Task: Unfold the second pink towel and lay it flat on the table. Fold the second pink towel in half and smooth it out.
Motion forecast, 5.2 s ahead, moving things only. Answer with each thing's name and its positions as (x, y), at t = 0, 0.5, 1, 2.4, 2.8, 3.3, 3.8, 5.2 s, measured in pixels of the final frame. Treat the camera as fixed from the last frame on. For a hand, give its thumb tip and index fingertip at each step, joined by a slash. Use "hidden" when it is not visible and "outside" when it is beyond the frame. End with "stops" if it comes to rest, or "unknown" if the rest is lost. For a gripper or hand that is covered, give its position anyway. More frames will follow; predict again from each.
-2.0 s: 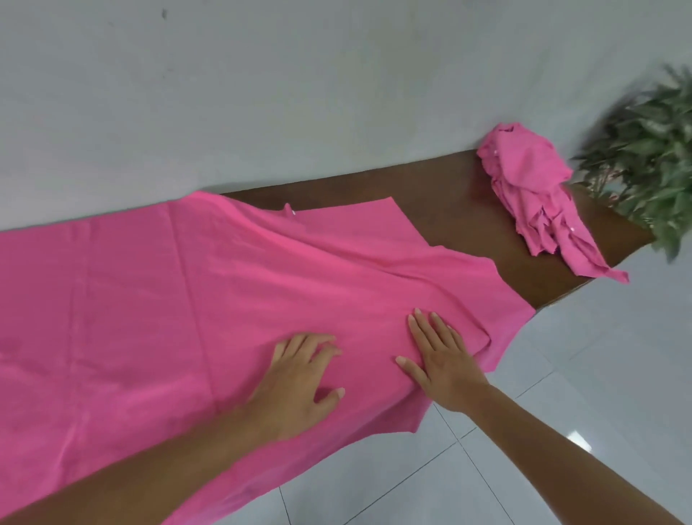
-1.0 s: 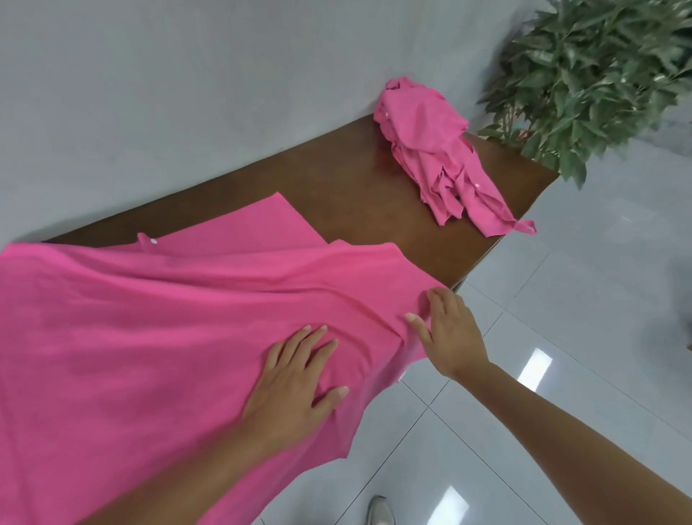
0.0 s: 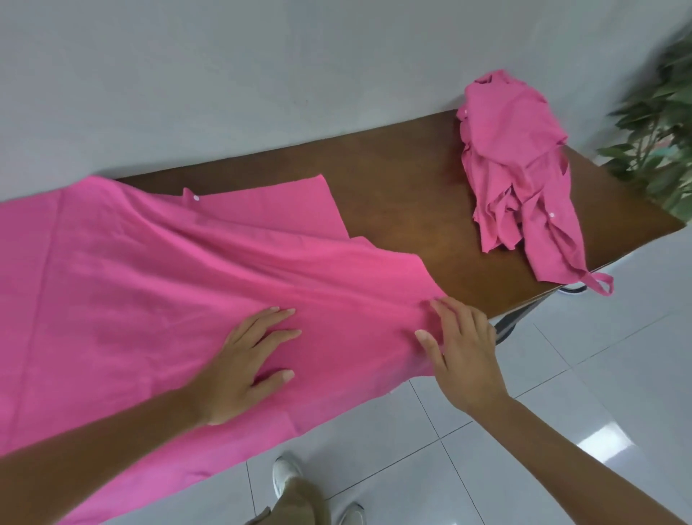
large pink towel: (86, 330) (58, 323) (58, 324) (82, 302) (110, 270) (191, 246) (248, 218) (205, 326)
left hand: (291, 368)/(299, 331) (166, 291)/(150, 265) (143, 281)/(105, 258) (197, 268)/(185, 250) (282, 259)/(282, 235) (365, 248)/(365, 223) (384, 224)/(395, 228) (327, 238)/(314, 229)
right hand: (421, 326)/(433, 304) (325, 254)/(332, 233) (275, 224)/(289, 208) (342, 207)/(352, 189) (394, 245)/(406, 227) (454, 290)/(472, 272) (457, 314)/(464, 317) (421, 352)/(423, 361)

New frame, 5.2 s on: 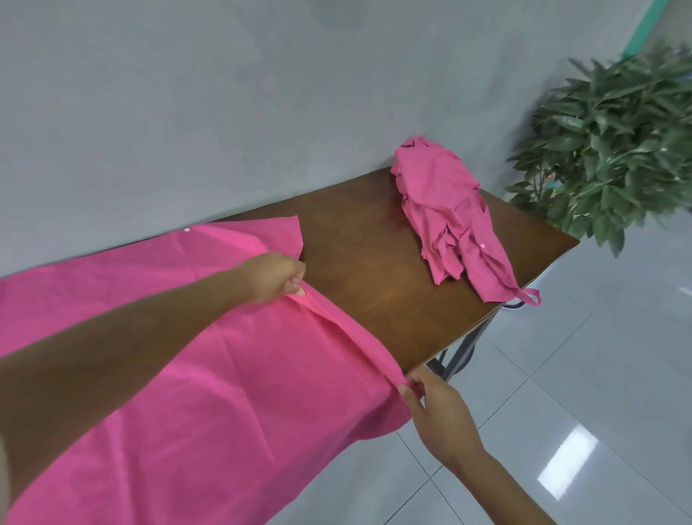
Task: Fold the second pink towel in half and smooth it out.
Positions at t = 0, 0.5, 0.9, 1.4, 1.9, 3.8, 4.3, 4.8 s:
large pink towel: (184, 401) (108, 416) (34, 447) outside outside outside outside outside
left hand: (299, 291)/(287, 285) (250, 296)/(231, 290) (211, 299)/(193, 296) (89, 343)/(91, 322) outside unknown
right hand: (402, 383)/(405, 391) (346, 436)/(350, 463) (280, 478)/(279, 505) outside outside unknown

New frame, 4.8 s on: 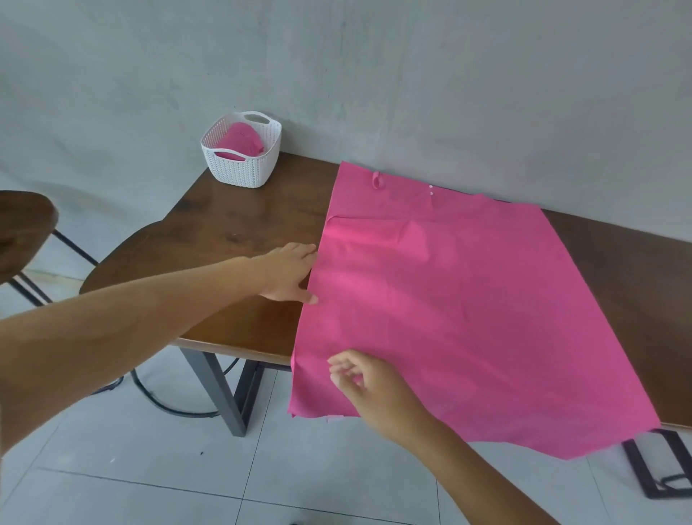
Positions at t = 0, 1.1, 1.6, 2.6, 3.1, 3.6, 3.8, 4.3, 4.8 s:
large pink towel: (460, 314) (468, 286) (443, 298) (434, 275) (423, 257) (422, 252) (421, 251) (427, 244) (429, 251)
left hand: (319, 297)/(317, 247) (345, 293)/(340, 246) (400, 244)/(388, 210) (399, 206)/(391, 203) (359, 201)/(355, 197) (362, 189)/(354, 193) (352, 177)/(346, 181) (355, 156)/(353, 160) (357, 179)/(354, 184)
right hand: (335, 372)/(327, 363) (431, 287)/(421, 286) (458, 275)/(448, 275) (440, 231)/(440, 222) (396, 183)/(393, 179) (383, 190)/(378, 187) (384, 186)/(382, 183) (391, 175)/(387, 175) (398, 141)/(397, 133)

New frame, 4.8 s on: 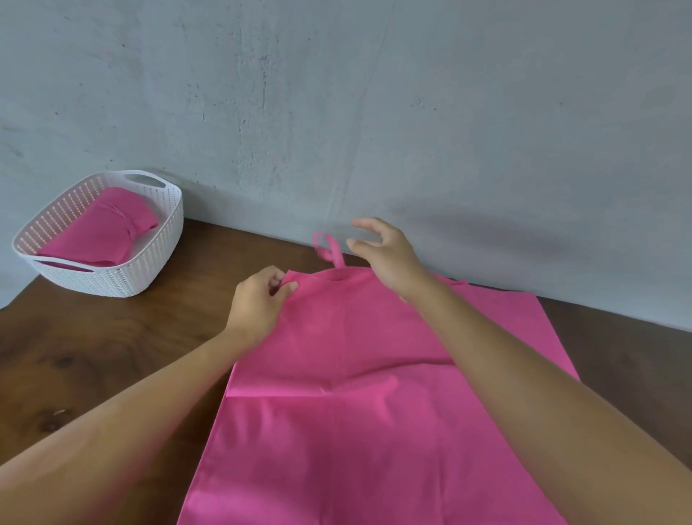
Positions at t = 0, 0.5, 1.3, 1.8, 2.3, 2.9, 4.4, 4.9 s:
large pink towel: (395, 422) (393, 426) (398, 429) (399, 462) (396, 448) (400, 436) (426, 494) outside
left hand: (293, 284)/(288, 294) (288, 291)/(284, 298) (289, 292)/(287, 299) (291, 296)/(288, 303) (302, 283)/(300, 288) (315, 286)/(313, 289) (222, 292)/(217, 284) (197, 352)/(192, 352)
right hand: (351, 240)/(351, 224) (437, 300)/(439, 288) (475, 319)/(474, 321) (456, 390)/(455, 395) (480, 316)/(478, 311) (480, 314)/(487, 319) (655, 392)/(652, 373) outside

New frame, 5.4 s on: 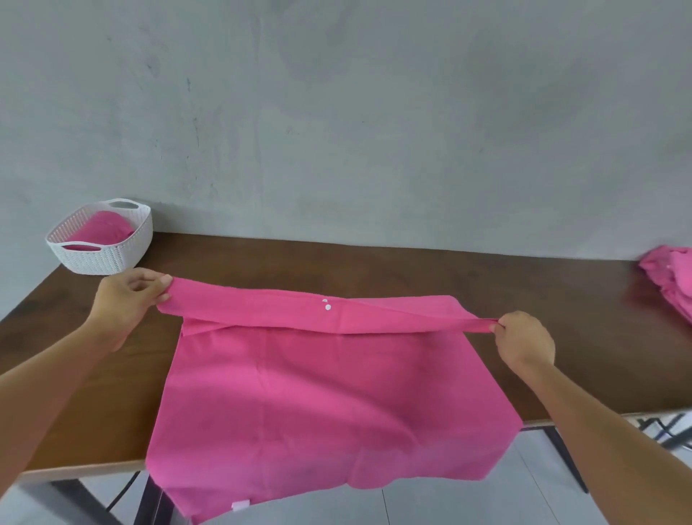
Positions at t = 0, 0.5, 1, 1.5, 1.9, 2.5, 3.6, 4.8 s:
large pink towel: (330, 384) (373, 447) outside outside outside outside (343, 415) (360, 325)
left hand: (170, 280)/(170, 282) (175, 389)/(173, 389) (167, 509)/(162, 506) (163, 523)/(155, 518) (156, 506)/(156, 505) (155, 443)/(158, 434) (194, 339)/(202, 333) (244, 255)/(246, 252)
right hand: (502, 326)/(504, 338) (546, 413)/(570, 439) (603, 499)/outside (634, 473)/(656, 508) (614, 462)/(621, 481) (551, 411)/(546, 417) (481, 344)/(479, 346) (442, 265)/(442, 263)

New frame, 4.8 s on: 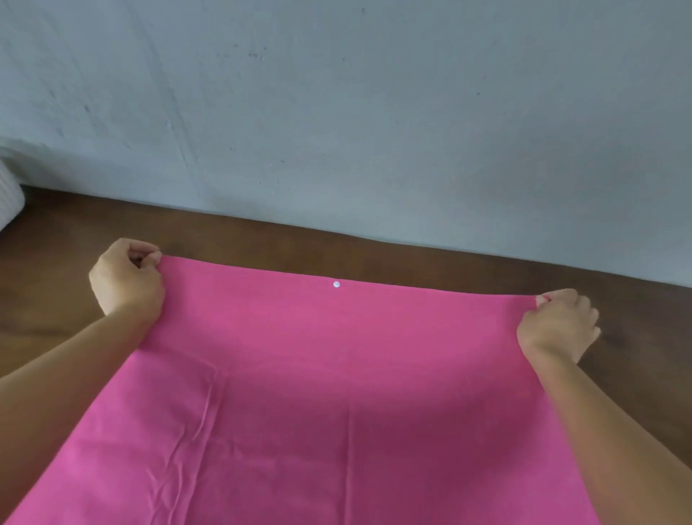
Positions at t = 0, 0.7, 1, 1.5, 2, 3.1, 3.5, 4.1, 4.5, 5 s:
large pink towel: (341, 433) (353, 360) (355, 370) (348, 401) (352, 446) (293, 475) (293, 475) (293, 475) (346, 503) (376, 456)
left hand: (149, 258)/(157, 252) (197, 209)/(195, 205) (203, 209)/(198, 204) (228, 224)/(220, 214) (381, 391)/(370, 350) (393, 421)/(379, 369) (391, 421)/(379, 370) (427, 458)/(438, 430) (563, 488)/(561, 489) (604, 459)/(616, 478)
right hand: (548, 308)/(550, 303) (542, 265)/(557, 265) (542, 261)/(551, 263) (518, 284)/(541, 270) (523, 364)/(559, 337) outside outside outside outside outside

